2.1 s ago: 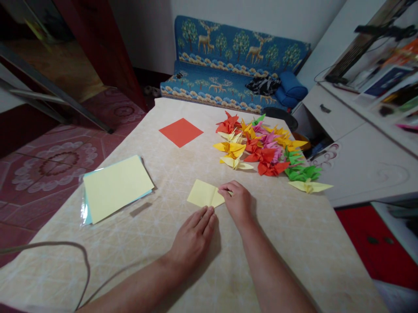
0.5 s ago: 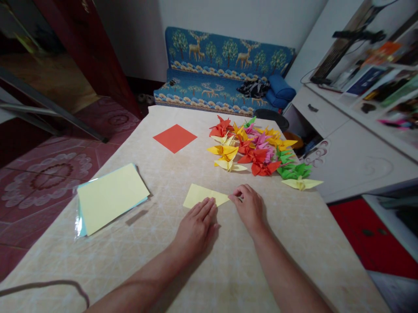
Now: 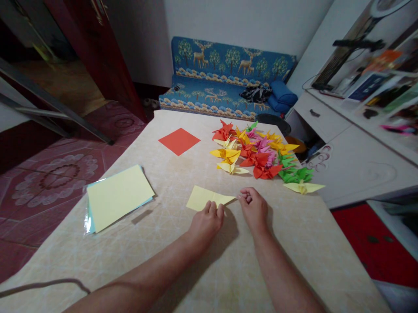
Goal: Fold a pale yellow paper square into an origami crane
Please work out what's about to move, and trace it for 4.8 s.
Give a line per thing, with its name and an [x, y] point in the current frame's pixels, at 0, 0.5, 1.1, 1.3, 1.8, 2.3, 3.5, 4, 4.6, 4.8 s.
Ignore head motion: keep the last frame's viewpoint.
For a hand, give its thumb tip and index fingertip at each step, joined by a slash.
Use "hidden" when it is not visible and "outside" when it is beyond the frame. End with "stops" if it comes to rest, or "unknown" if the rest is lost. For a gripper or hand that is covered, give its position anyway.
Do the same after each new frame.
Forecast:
pale yellow folded paper: [207, 198] [223, 202] [213, 195] [212, 194] [209, 195] stops
left hand: [216, 215]/[222, 208] [210, 193]/[209, 187] [202, 193]/[202, 190] [206, 197]/[206, 192] [199, 213]/[211, 208] [195, 216]/[207, 209] [197, 217]/[208, 208] [198, 218]/[209, 209] [196, 222]/[208, 210] [196, 224]/[208, 212]
right hand: [242, 196]/[241, 193] [244, 193]/[246, 187] [234, 207]/[227, 187] [225, 210]/[211, 210] [220, 209]/[212, 209] [219, 199]/[219, 200] [219, 198]/[215, 196] stops

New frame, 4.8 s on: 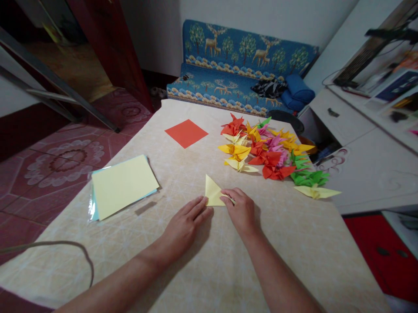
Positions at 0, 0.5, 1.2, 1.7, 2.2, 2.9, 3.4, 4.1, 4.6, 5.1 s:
left hand: [200, 220]/[213, 210] [207, 216]/[215, 209] [212, 213]/[220, 203] [213, 213]/[221, 203] [214, 214]/[222, 203] [214, 214]/[222, 202] [213, 214]/[221, 201] [206, 228]/[215, 212] [198, 200]/[201, 194] [214, 205]/[209, 199]
right hand: [224, 196]/[221, 192] [224, 196]/[220, 192] [225, 197]/[224, 192] [234, 200]/[234, 200] [235, 201]/[234, 201] [234, 201]/[234, 202] [232, 198]/[230, 200] [223, 192]/[221, 194] [223, 192]/[221, 195] [226, 192]/[224, 194]

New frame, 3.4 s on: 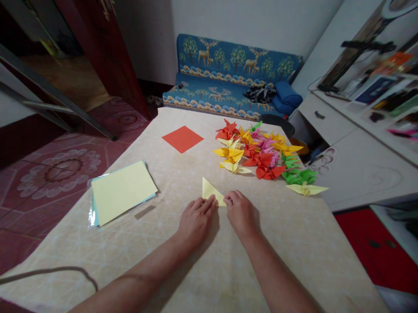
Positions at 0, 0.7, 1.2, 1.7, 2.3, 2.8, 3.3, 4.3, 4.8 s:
pale yellow folded paper: [211, 192] [209, 194] [209, 195] [212, 193] [215, 168] [217, 169] [213, 172] [212, 175] [212, 175]
left hand: [210, 215]/[218, 201] [204, 228]/[212, 212] [195, 202]/[199, 196] [211, 206]/[206, 200] [221, 180]/[218, 185] [219, 180]/[216, 184] [217, 179]/[215, 179] [219, 178]/[215, 186] [205, 169]/[203, 169]
right hand: [228, 199]/[226, 201] [219, 193]/[217, 196] [220, 193]/[218, 196] [222, 192]/[220, 195] [224, 180]/[220, 182] [219, 182]/[218, 187] [216, 185]/[214, 190] [216, 188]/[216, 194] [217, 188]/[217, 195]

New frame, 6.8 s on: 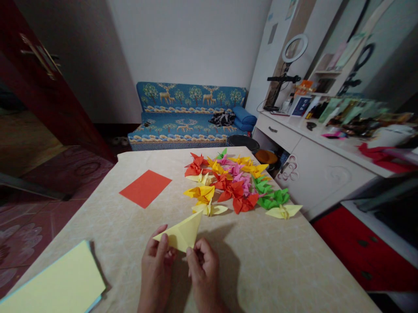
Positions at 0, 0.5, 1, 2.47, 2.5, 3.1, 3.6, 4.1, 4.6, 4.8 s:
left hand: [170, 235]/[169, 229] [162, 234]/[161, 240] [136, 245]/[171, 230] [175, 237]/[172, 255] [173, 236]/[170, 256] [185, 239]/[185, 240] [188, 241]/[188, 242] [190, 240]/[189, 243] [153, 234]/[157, 228] [146, 240]/[168, 227]

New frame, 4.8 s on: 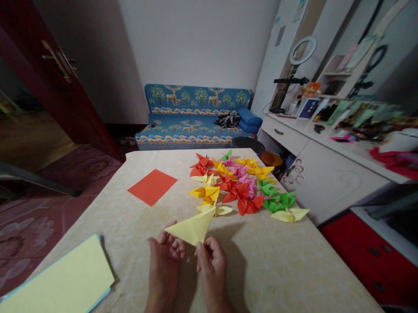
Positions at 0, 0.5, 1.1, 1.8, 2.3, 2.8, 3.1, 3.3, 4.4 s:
left hand: [154, 236]/[175, 225] [157, 232]/[160, 234] [167, 232]/[167, 232] [162, 232]/[163, 234] [158, 232]/[161, 233] [160, 231]/[165, 230] [183, 235]/[180, 249] [165, 232]/[165, 233] [180, 234]/[175, 248]
right hand: [200, 243]/[200, 254] [196, 247]/[198, 258] [196, 247]/[197, 258] [197, 246]/[198, 257] [194, 248]/[196, 258] [198, 245]/[198, 255] [196, 246]/[197, 256] [197, 246]/[199, 256] [194, 248]/[191, 261]

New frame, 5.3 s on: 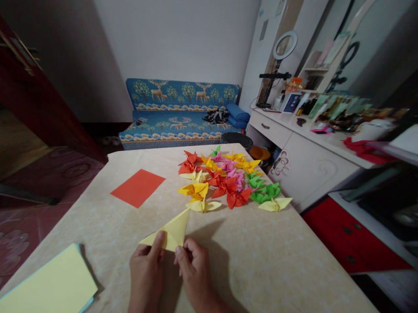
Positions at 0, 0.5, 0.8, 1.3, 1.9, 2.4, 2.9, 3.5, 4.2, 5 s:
pale yellow folded paper: [171, 234] [176, 227] [175, 230] [176, 228] stops
left hand: [168, 234]/[160, 255] [183, 236]/[180, 243] [156, 232]/[154, 236] [181, 237]/[176, 249] [174, 233]/[169, 243] [179, 235]/[177, 234] [162, 232]/[160, 236] [164, 233]/[162, 240] [168, 234]/[166, 251] [184, 238]/[179, 248]
right hand: [179, 248]/[178, 261] [184, 244]/[184, 256] [183, 244]/[182, 258] [185, 243]/[186, 257] stops

